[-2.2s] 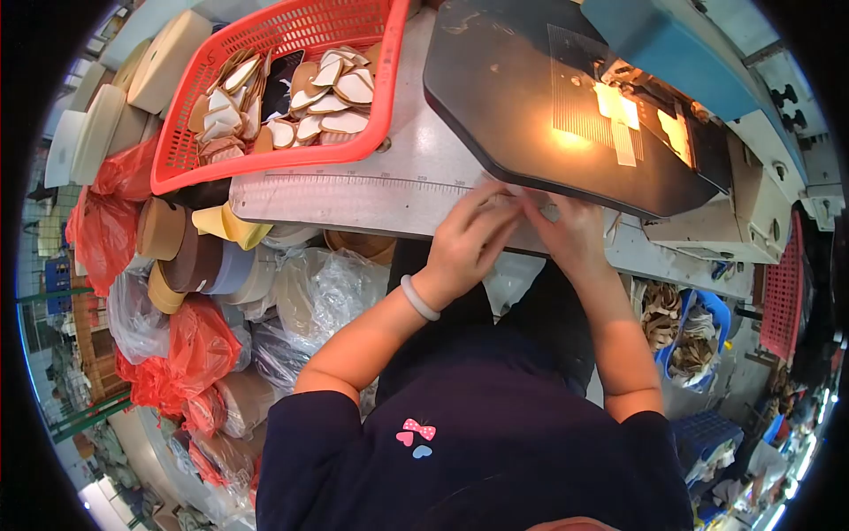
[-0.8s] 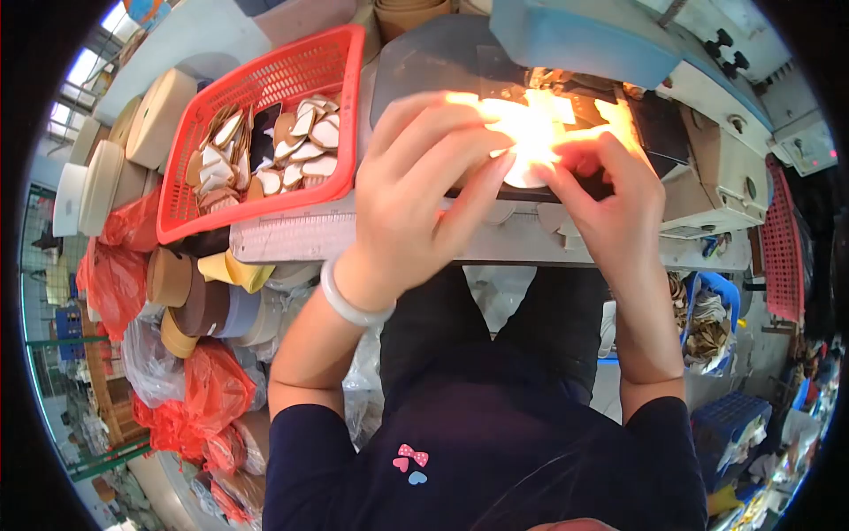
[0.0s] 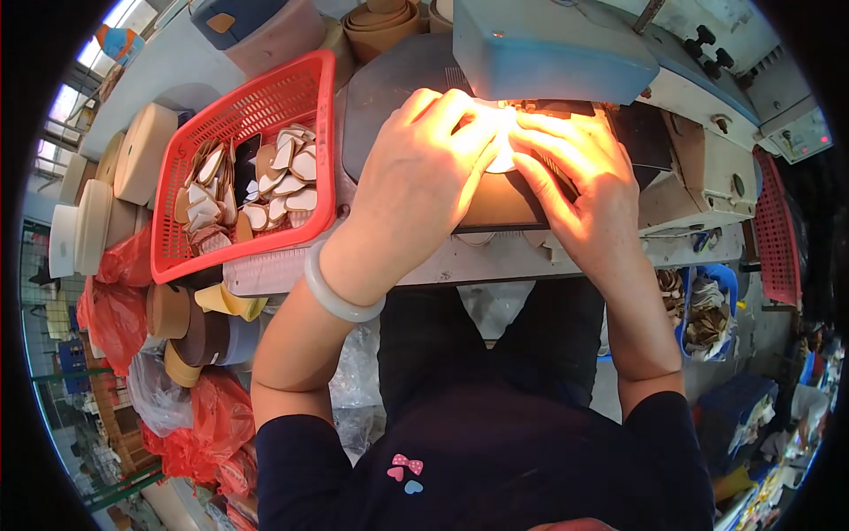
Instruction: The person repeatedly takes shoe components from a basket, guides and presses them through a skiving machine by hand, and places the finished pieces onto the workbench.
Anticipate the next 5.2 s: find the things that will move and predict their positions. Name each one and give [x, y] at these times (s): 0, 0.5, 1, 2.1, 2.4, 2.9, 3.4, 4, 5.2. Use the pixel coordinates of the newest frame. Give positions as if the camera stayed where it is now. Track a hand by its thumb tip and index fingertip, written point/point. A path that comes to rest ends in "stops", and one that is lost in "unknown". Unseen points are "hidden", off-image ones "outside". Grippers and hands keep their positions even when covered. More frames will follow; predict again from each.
white shoe piece: [499, 141] [500, 140] [504, 141] [503, 117] [503, 118] [507, 133] [500, 108] [415, 167] hidden
left hand: [489, 150]/[497, 127] [495, 147]/[500, 124] [493, 149]/[501, 127] [485, 136]/[503, 116] [488, 136]/[501, 118] [496, 142]/[502, 124] [481, 114]/[480, 105] [408, 226]/[405, 180] [462, 242]/[447, 208]
right hand: [518, 161]/[522, 136] [516, 168]/[519, 142] [527, 166]/[527, 136] [528, 159]/[524, 131] [528, 159]/[523, 131] [533, 154]/[524, 126] [536, 154]/[525, 125] [478, 258]/[477, 239] [478, 229]/[483, 200]

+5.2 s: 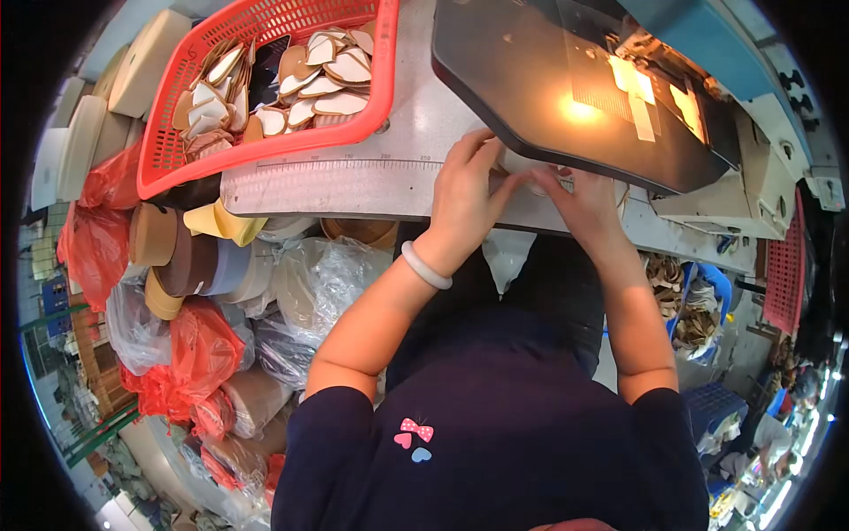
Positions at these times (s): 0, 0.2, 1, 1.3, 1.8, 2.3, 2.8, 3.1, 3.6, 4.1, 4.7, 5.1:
white shoe piece: [520, 163] [522, 162] [624, 112] [623, 87] [626, 82] [628, 82] [627, 65] [626, 60] [628, 61] [630, 82] [626, 55] outside
left hand: [518, 182]/[511, 141] [513, 180]/[509, 146] [629, 118]/[637, 90] [619, 93]/[626, 68] [619, 86]/[626, 60] [615, 83]/[623, 65] [608, 71]/[626, 58] [598, 69]/[629, 56] [606, 73]/[630, 58] [629, 86]/[628, 72] [611, 57]/[614, 41] [599, 80]/[591, 37]
right hand: [534, 173]/[546, 143] [531, 172]/[544, 143] [626, 110]/[651, 101] [636, 115]/[641, 93] [637, 112]/[644, 89] [644, 115]/[647, 87] [648, 114]/[648, 86] [647, 115]/[646, 85] [645, 114]/[645, 86] [645, 114]/[645, 80] [651, 112]/[645, 82] [651, 164]/[666, 138]

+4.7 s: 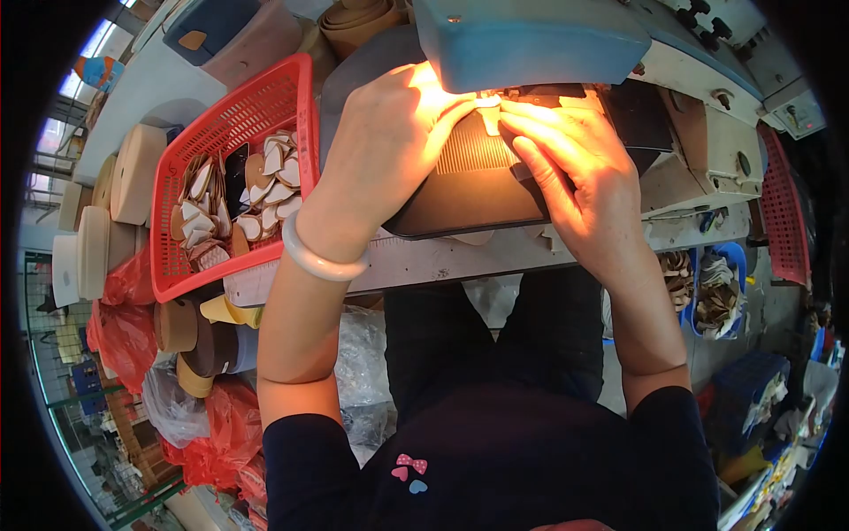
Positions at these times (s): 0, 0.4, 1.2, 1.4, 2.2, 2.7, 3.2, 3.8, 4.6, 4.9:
white shoe piece: [482, 100] [417, 69] hidden hidden hidden hidden hidden hidden hidden hidden
white shoe piece: hidden hidden hidden [474, 222] [478, 183] [482, 143] [486, 138] [485, 132] [481, 106] [482, 107]
left hand: [470, 108]/[470, 89] [463, 140]/[445, 98] [399, 268]/[396, 256] [466, 269]/[462, 243] [480, 162]/[485, 132] [479, 140]/[478, 114] [480, 135]/[486, 110] [473, 133]/[481, 109] [460, 127]/[485, 100] [467, 130]/[486, 101]
right hand: [523, 147]/[509, 118] [532, 203]/[529, 175] [464, 234]/[461, 220] [479, 222]/[473, 209] [494, 187]/[499, 155] [498, 175]/[509, 142] [501, 176]/[510, 139] [505, 177]/[513, 133] stops

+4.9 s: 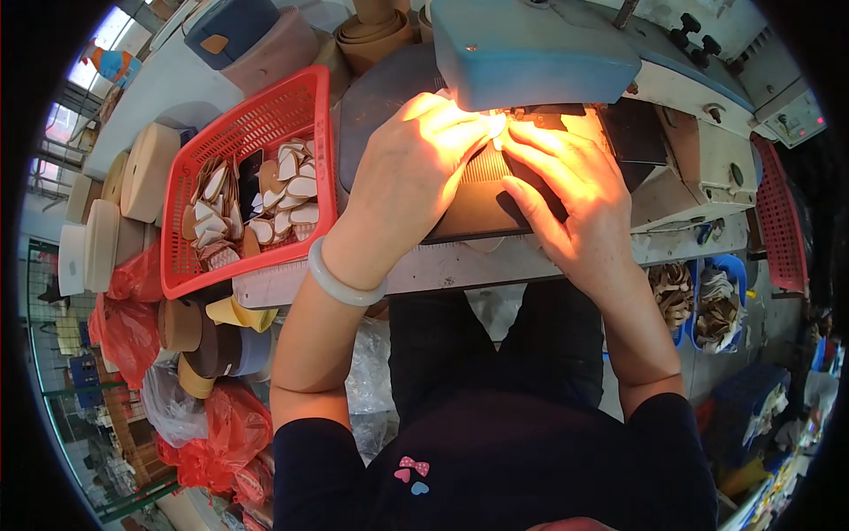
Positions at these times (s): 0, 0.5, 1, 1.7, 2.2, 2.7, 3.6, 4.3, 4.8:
white shoe piece: [491, 123] [492, 122] [499, 144] [489, 118] [434, 91] [265, 159] hidden hidden hidden
left hand: [477, 145]/[494, 118] [487, 145]/[495, 118] [489, 152]/[493, 132] [477, 136]/[488, 115] [456, 141]/[448, 119] [268, 176]/[266, 163] outside outside [481, 289]/[477, 264]
right hand: [508, 186]/[516, 146] [509, 184]/[515, 147] [509, 179]/[514, 138] [508, 180]/[512, 140] [515, 184]/[515, 146] [528, 180]/[515, 155] [540, 190]/[526, 166] [477, 253]/[479, 237] [483, 239]/[483, 228]

